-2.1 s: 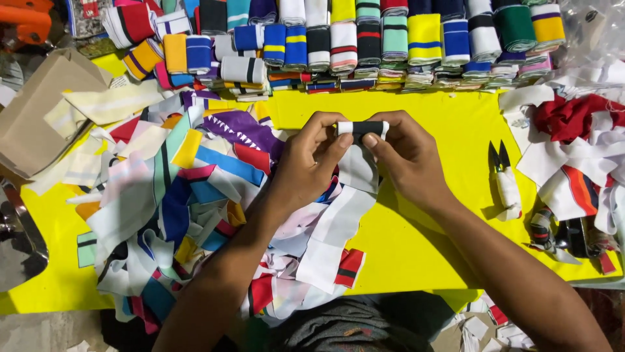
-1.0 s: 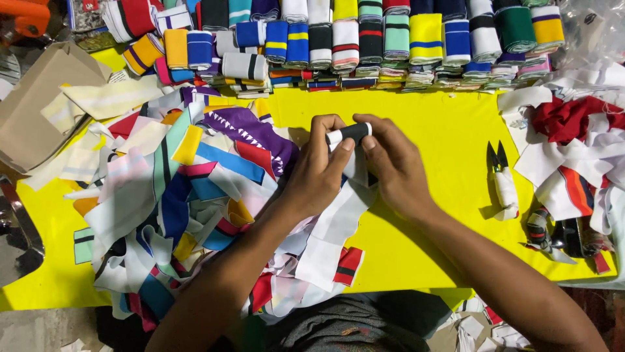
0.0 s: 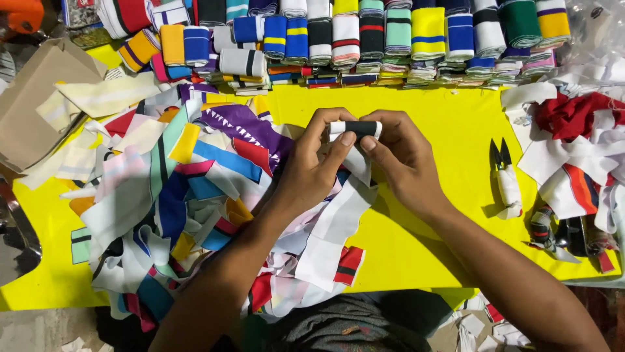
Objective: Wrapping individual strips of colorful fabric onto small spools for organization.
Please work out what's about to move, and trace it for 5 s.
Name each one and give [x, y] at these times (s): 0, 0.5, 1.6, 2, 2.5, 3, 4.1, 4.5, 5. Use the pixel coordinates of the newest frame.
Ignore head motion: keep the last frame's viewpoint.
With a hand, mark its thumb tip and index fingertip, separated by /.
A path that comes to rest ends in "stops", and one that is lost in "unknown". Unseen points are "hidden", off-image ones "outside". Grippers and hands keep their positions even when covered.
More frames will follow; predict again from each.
left hand: [350, 139]/[355, 122] [346, 139]/[348, 113] [349, 143]/[349, 122] [353, 146]/[348, 115] [348, 135]/[343, 109] [351, 139]/[352, 128] [354, 140]/[350, 132] [353, 144]/[352, 124] [336, 142]/[348, 124]
right hand: [369, 141]/[361, 121] [370, 152]/[364, 131] [373, 135]/[366, 117] [382, 129]/[373, 114] [374, 134]/[364, 114] [370, 137]/[360, 126] [377, 136]/[371, 123] [373, 141]/[368, 125] [372, 139]/[366, 119]

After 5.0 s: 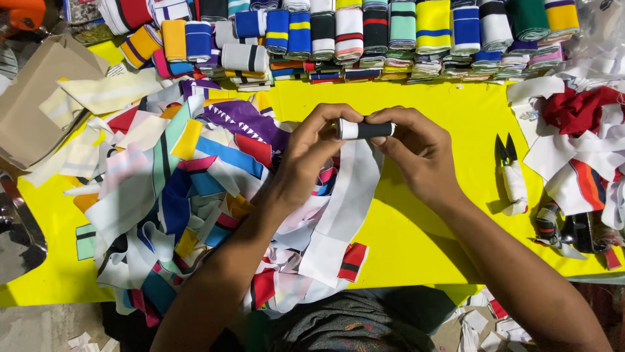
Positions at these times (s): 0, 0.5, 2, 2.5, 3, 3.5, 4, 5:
left hand: [340, 139]/[352, 121] [351, 142]/[348, 109] [359, 138]/[360, 122] [356, 137]/[362, 119] [350, 139]/[359, 109] [354, 135]/[358, 119] [359, 143]/[357, 121] [341, 135]/[353, 119]
right hand: [376, 136]/[371, 116] [376, 136]/[374, 96] [382, 137]/[374, 122] [381, 138]/[375, 117] [382, 142]/[371, 121] [376, 138]/[369, 112] [376, 136]/[370, 118] [375, 136]/[361, 104]

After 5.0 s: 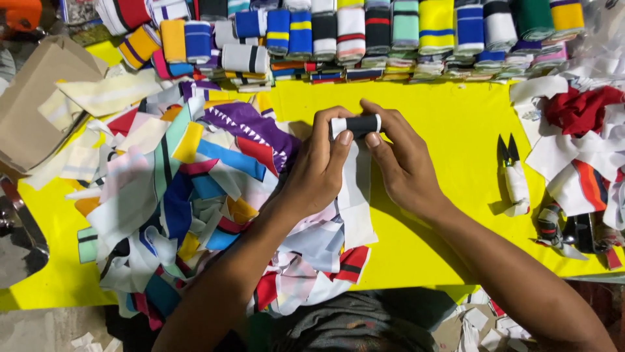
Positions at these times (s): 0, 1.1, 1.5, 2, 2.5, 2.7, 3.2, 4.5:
left hand: [342, 134]/[353, 117] [349, 134]/[354, 124] [351, 134]/[351, 119] [355, 136]/[356, 119] [353, 136]/[357, 118] [354, 135]/[355, 114] [358, 139]/[354, 113] [364, 147]/[361, 127]
right hand: [376, 134]/[362, 102] [380, 133]/[371, 103] [373, 138]/[371, 119] [376, 136]/[373, 116] [381, 135]/[372, 115] [379, 138]/[370, 114] [372, 142]/[362, 120] [382, 134]/[370, 126]

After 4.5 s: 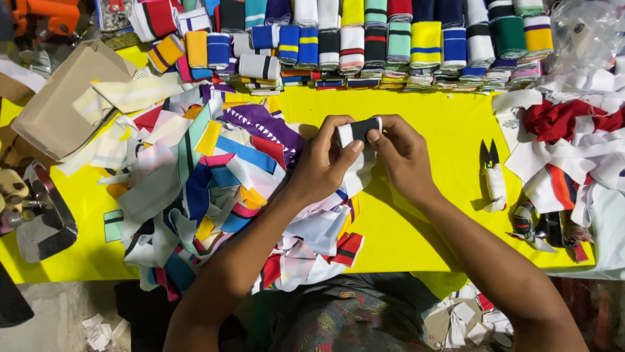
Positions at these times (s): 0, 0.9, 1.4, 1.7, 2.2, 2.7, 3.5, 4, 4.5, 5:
black and white fabric strip: [359, 131] [360, 131] [356, 127] [356, 126] [356, 128] [355, 131] [359, 130] [355, 132] [339, 124] [313, 98]
left hand: [359, 145]/[357, 128] [353, 137]/[349, 118] [352, 133]/[352, 120] [352, 134]/[352, 123] [351, 136]/[353, 120] [352, 138]/[350, 111] [355, 139]/[355, 123] [354, 136]/[347, 117] [342, 136]/[338, 112] [267, 55]/[270, 55]
right hand: [376, 135]/[366, 128] [379, 138]/[368, 120] [369, 134]/[361, 118] [371, 132]/[362, 103] [371, 138]/[365, 118] [372, 143]/[371, 124] [367, 138]/[364, 118] [371, 134]/[361, 118] [359, 127]/[354, 95] [326, 98]/[327, 86]

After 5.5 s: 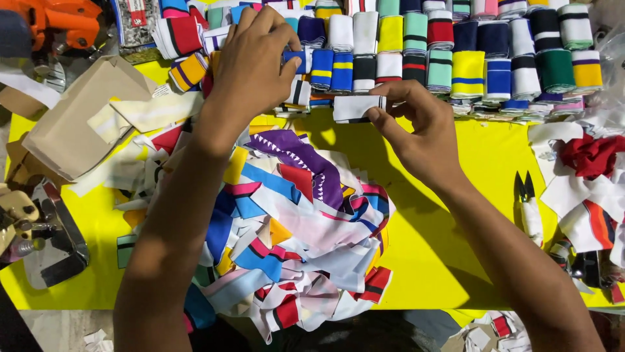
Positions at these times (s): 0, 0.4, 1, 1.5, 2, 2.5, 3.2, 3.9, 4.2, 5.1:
black and white fabric strip: [358, 108] [314, 79] [280, 61] [279, 65] [280, 66] [278, 65] [286, 67] stops
purple fabric strip with white pattern: [303, 161] [303, 161] [303, 161] [303, 161] [303, 161] [303, 161] [288, 162] [398, 208] [494, 201] [460, 195]
blue fabric roll with white edge: [295, 62] [262, 43] [249, 59] [247, 69] [243, 70] [247, 68] [251, 71] stops
left hand: [296, 59]/[292, 49] [259, 37]/[258, 34] [245, 51]/[243, 40] [241, 66]/[221, 68] [248, 66]/[233, 59] [255, 61]/[243, 61] [233, 82]/[234, 88] [362, 202]/[364, 178] [372, 203]/[371, 185] [429, 196]/[421, 193]
right hand: [371, 111]/[374, 100] [325, 80]/[329, 71] [287, 56]/[302, 48] [293, 67]/[297, 51] [296, 69]/[286, 54] [292, 72]/[288, 59] [314, 184]/[317, 161] [425, 190]/[421, 195] [530, 166]/[515, 163] [442, 160]/[461, 185]

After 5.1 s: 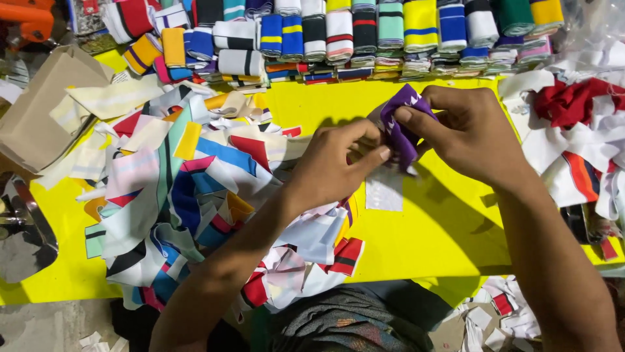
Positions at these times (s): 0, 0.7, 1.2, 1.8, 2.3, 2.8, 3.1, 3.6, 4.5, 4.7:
purple fabric strip with white pattern: [398, 132] [376, 149] [362, 134] [366, 135] [368, 134] [366, 136] [369, 146] [366, 142] stops
left hand: [389, 153]/[382, 152] [353, 146]/[358, 125] [358, 135]/[359, 119] [357, 132]/[358, 118] [357, 139]/[360, 120] [353, 133]/[354, 122] [367, 149]/[363, 126] [363, 147]/[363, 132] [351, 130]/[358, 118] [350, 130]/[355, 118]
right hand: [399, 114]/[422, 138] [385, 111]/[403, 100] [373, 130]/[365, 134] [370, 133]/[369, 114] [376, 128]/[376, 111] [375, 131]/[375, 122] [380, 138]/[380, 127] [378, 133]/[377, 120] stops

